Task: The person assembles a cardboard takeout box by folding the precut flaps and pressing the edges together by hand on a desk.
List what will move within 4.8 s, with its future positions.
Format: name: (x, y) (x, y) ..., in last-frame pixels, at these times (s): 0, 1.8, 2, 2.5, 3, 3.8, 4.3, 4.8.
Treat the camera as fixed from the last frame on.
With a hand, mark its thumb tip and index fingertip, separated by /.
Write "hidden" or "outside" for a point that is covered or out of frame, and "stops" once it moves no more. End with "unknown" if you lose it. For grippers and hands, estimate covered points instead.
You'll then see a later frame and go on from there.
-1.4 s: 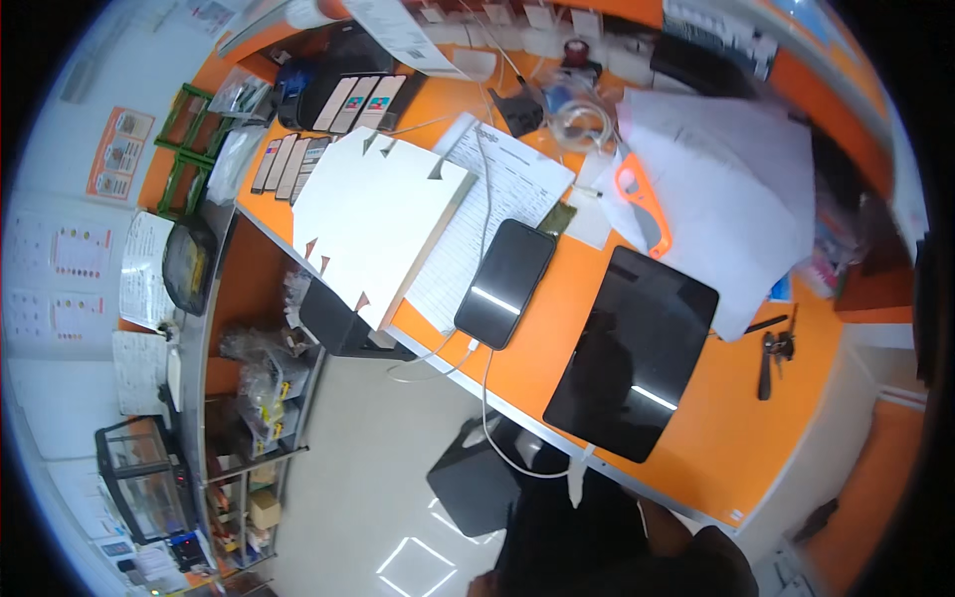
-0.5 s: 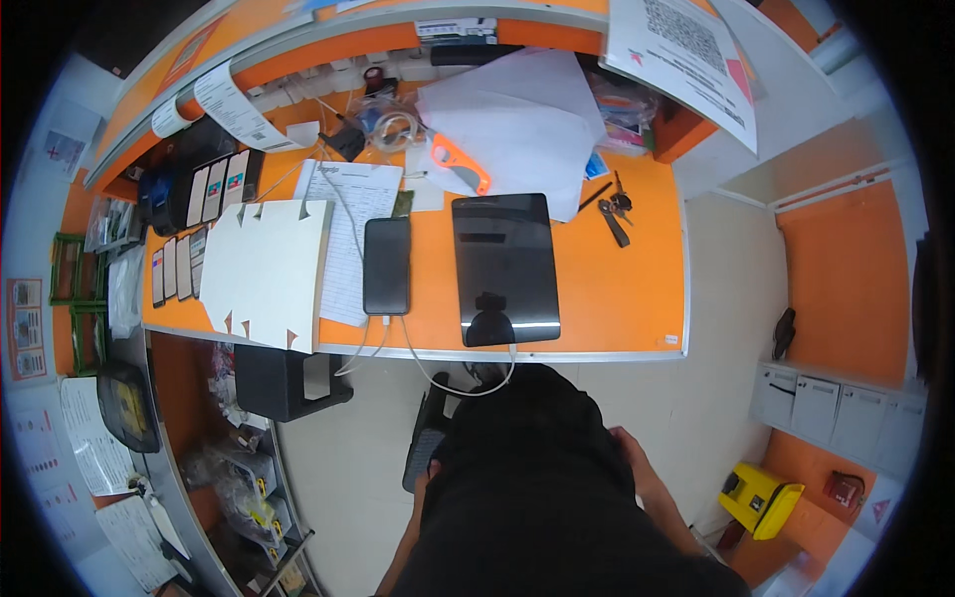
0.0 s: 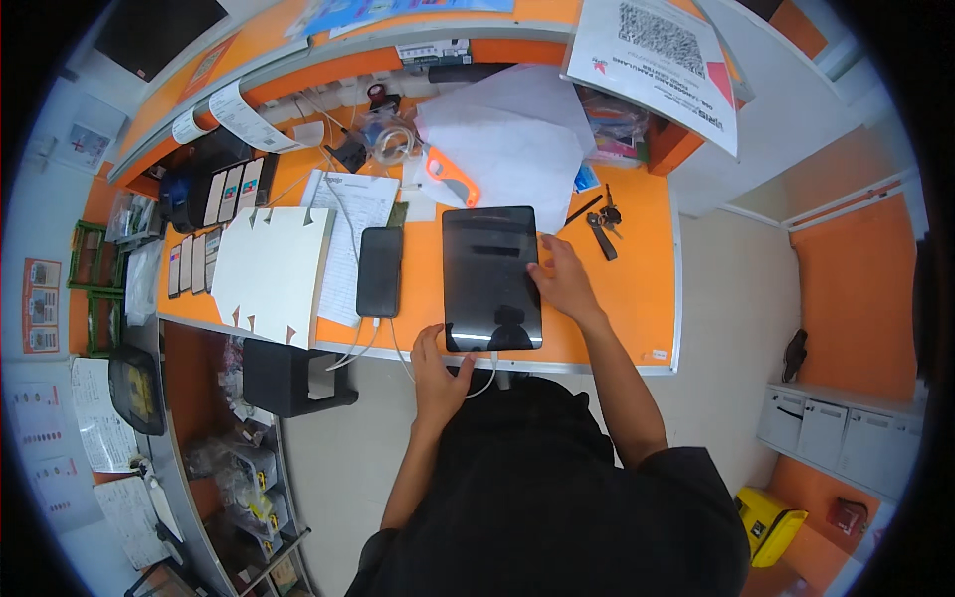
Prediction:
black tablet: (491, 278) (489, 279) (476, 272) (470, 272) stops
printed paper forms: (346, 231) (346, 231) (361, 235) (343, 213) (339, 170) (315, 170) (282, 191) (386, 236)
left hand: (469, 361)/(442, 330) (376, 256)/(359, 243) (333, 201)/(316, 197) (319, 170)/(313, 157) (303, 137)/(298, 123) (306, 153)/(306, 127) (255, 202)/(253, 183) (325, 186)/(310, 142)
right hand: (532, 266)/(543, 238) (517, 268)/(536, 245) (511, 265)/(532, 247) (494, 264)/(518, 243) (420, 232)/(443, 190) (387, 128)/(388, 130) (424, 156)/(431, 149) (438, 307)/(467, 273)

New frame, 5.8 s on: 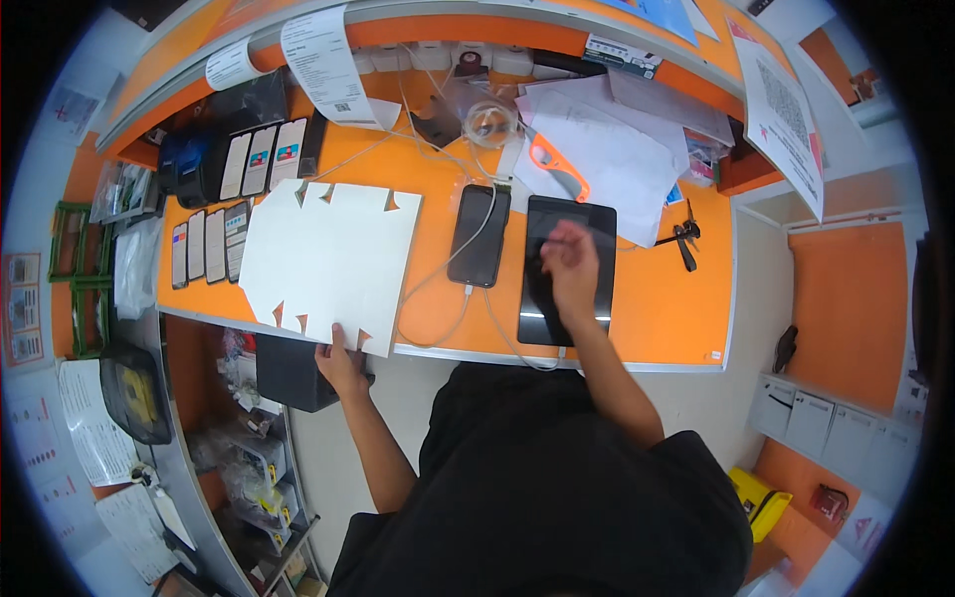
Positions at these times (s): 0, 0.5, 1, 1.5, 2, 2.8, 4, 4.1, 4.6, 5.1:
white die-cut cardboard box blank: (331, 263) (330, 265) (319, 277) (329, 329) (666, 369) (690, 304) stops
black smartphone: (479, 234) (479, 234) (479, 234) (479, 234) (479, 234) (480, 226) (335, 238) stops
left hand: (338, 326)/(328, 335) (294, 331)/(279, 346) (332, 335)/(327, 325) (294, 404)/(276, 390) (591, 391)/(581, 364) (493, 258)/(461, 219) (348, 294)/(317, 281) (381, 359)/(361, 348) (419, 483)/(409, 475) (408, 468)/(396, 457)
right hand: (547, 251)/(558, 227) (489, 299)/(491, 271) (376, 226)/(396, 209) (399, 332)/(401, 300) (684, 435)/(697, 415) (627, 325)/(647, 302) (488, 332)/(504, 304) (510, 399)/(511, 379) (564, 460)/(565, 469) (467, 416)/(473, 414)

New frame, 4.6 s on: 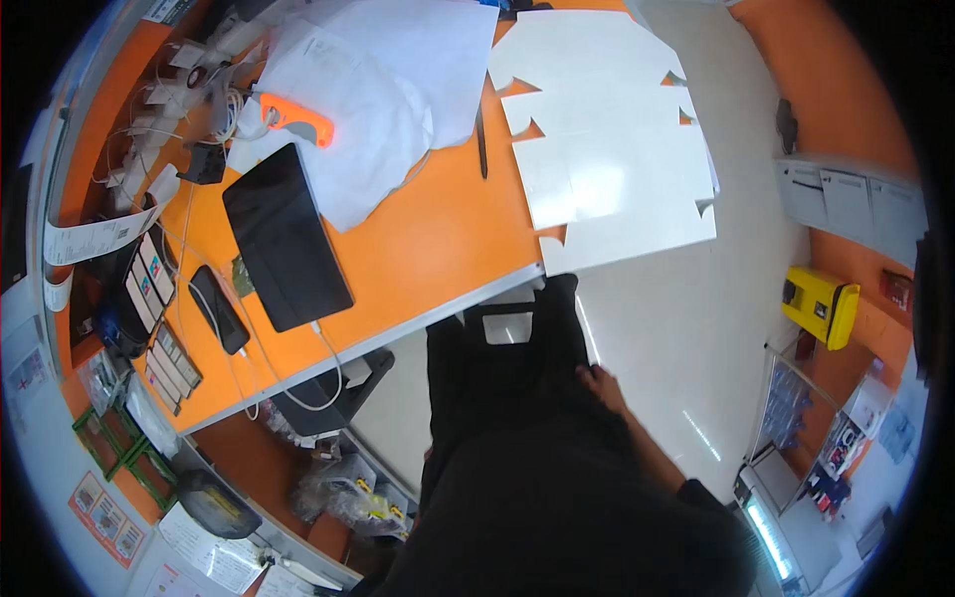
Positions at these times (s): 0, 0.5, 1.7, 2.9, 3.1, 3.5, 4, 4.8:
bunch of large white and lilac paper sheets: (373, 97) (373, 97) (358, 55) outside outside outside outside outside
left hand: (454, 445)/(443, 441) (444, 431)/(430, 425) (383, 63)/(366, 58) outside outside outside outside outside
right hand: (577, 369)/(587, 374) (476, 351)/(483, 344) (562, 293)/(564, 293) (543, 269)/(548, 271) (545, 270)/(552, 276) (543, 270)/(552, 272) (549, 269)/(556, 272) (557, 266)/(561, 266)

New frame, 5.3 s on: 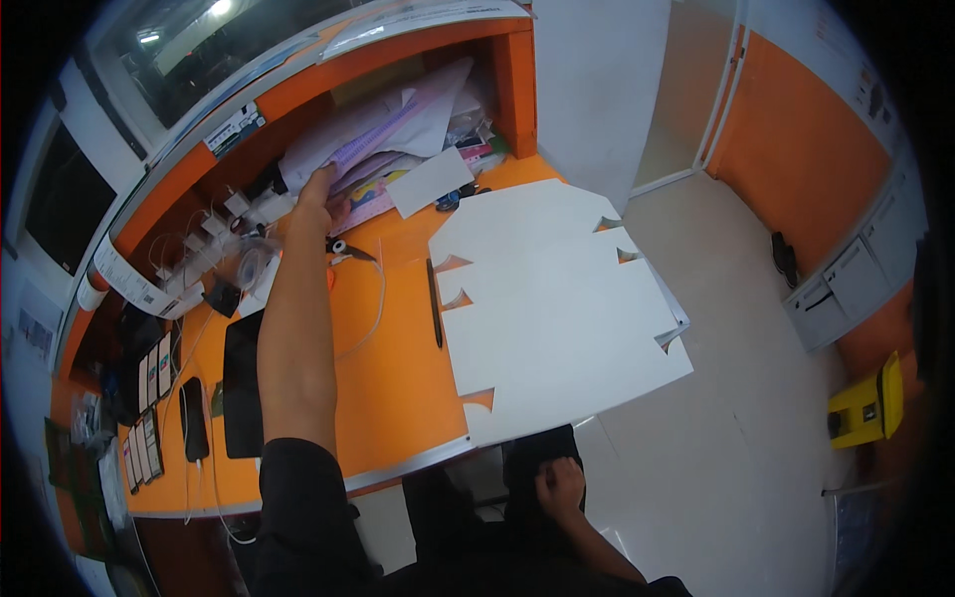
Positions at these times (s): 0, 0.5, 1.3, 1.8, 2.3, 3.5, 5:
left hand: (338, 162)/(335, 181) (399, 227)/(389, 224) outside/(224, 562) outside/(503, 544) (497, 516)/(508, 415) (649, 341)/(653, 303) (489, 221)/(476, 194)

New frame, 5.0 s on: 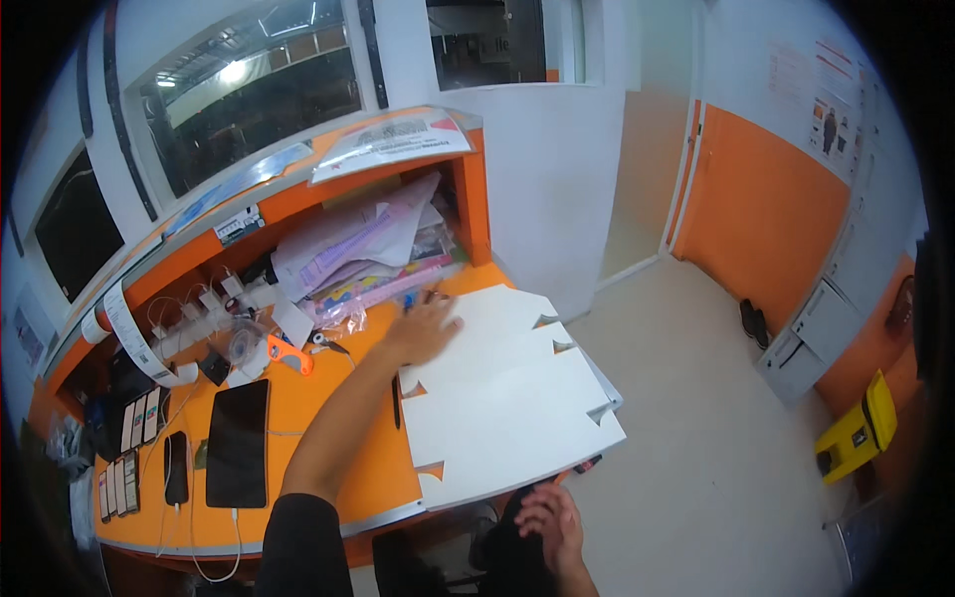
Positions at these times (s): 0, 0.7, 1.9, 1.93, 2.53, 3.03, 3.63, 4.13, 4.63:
white die-cut cardboard box blank: (501, 391) (496, 397) (513, 393) (517, 393) (520, 386) (519, 383) (508, 390) (530, 435) (551, 465)
left hand: (457, 322)/(449, 297) (452, 418)/(444, 373) (471, 417)/(446, 366) (475, 415)/(449, 365) (455, 401)/(448, 368) (446, 404)/(438, 374) outside/(403, 590) (408, 582)/(421, 558) (394, 467)/(389, 435)
right hand: (560, 508)/(543, 496) (438, 325)/(443, 284) (518, 340)/(535, 305) (544, 323)/(565, 290) (596, 367)/(614, 327) (719, 462)/(736, 453) (577, 506)/(570, 495) (571, 518)/(583, 487) (639, 519)/(621, 503)

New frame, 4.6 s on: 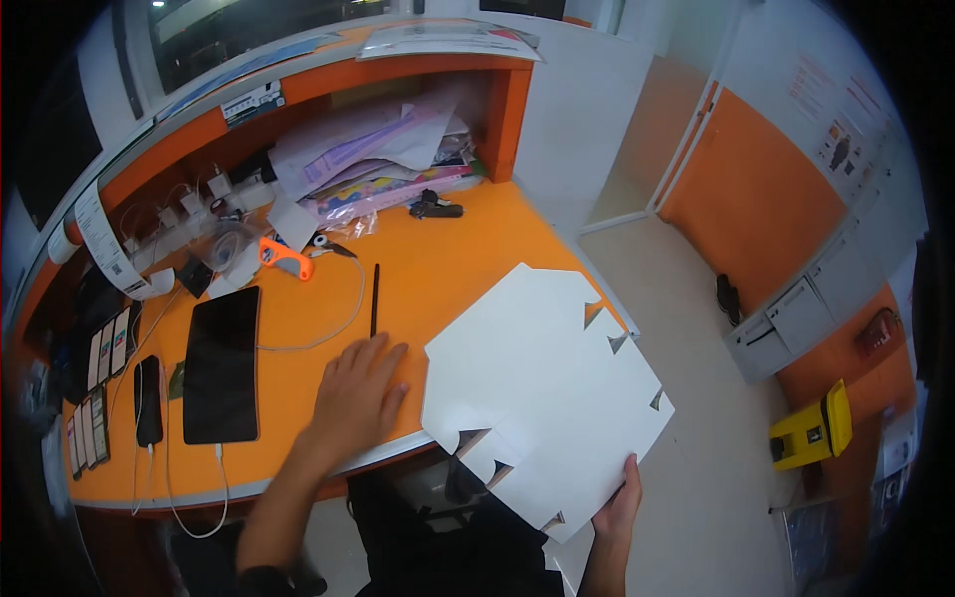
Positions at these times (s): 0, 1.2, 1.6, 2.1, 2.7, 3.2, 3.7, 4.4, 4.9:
white die-cut cardboard box blank: (543, 396) (539, 397) (542, 398) (529, 392) (515, 390) (498, 372) (502, 371) (498, 366) (494, 356)
left hand: (400, 389)/(394, 352) (361, 284)/(363, 272) (458, 338)/(465, 309) (444, 319)/(450, 283) (420, 314)/(417, 268) (452, 472)/(455, 458) (440, 460)/(451, 455) (437, 449)/(446, 446) (425, 429)/(434, 428)
right hand: (635, 455)/(614, 439) (619, 461)/(615, 444) (616, 460)/(614, 442) (616, 468)/(621, 439) (595, 462)/(610, 433) (581, 426)/(624, 409) (581, 425)/(621, 410) (578, 423)/(620, 406) (564, 415)/(606, 401)

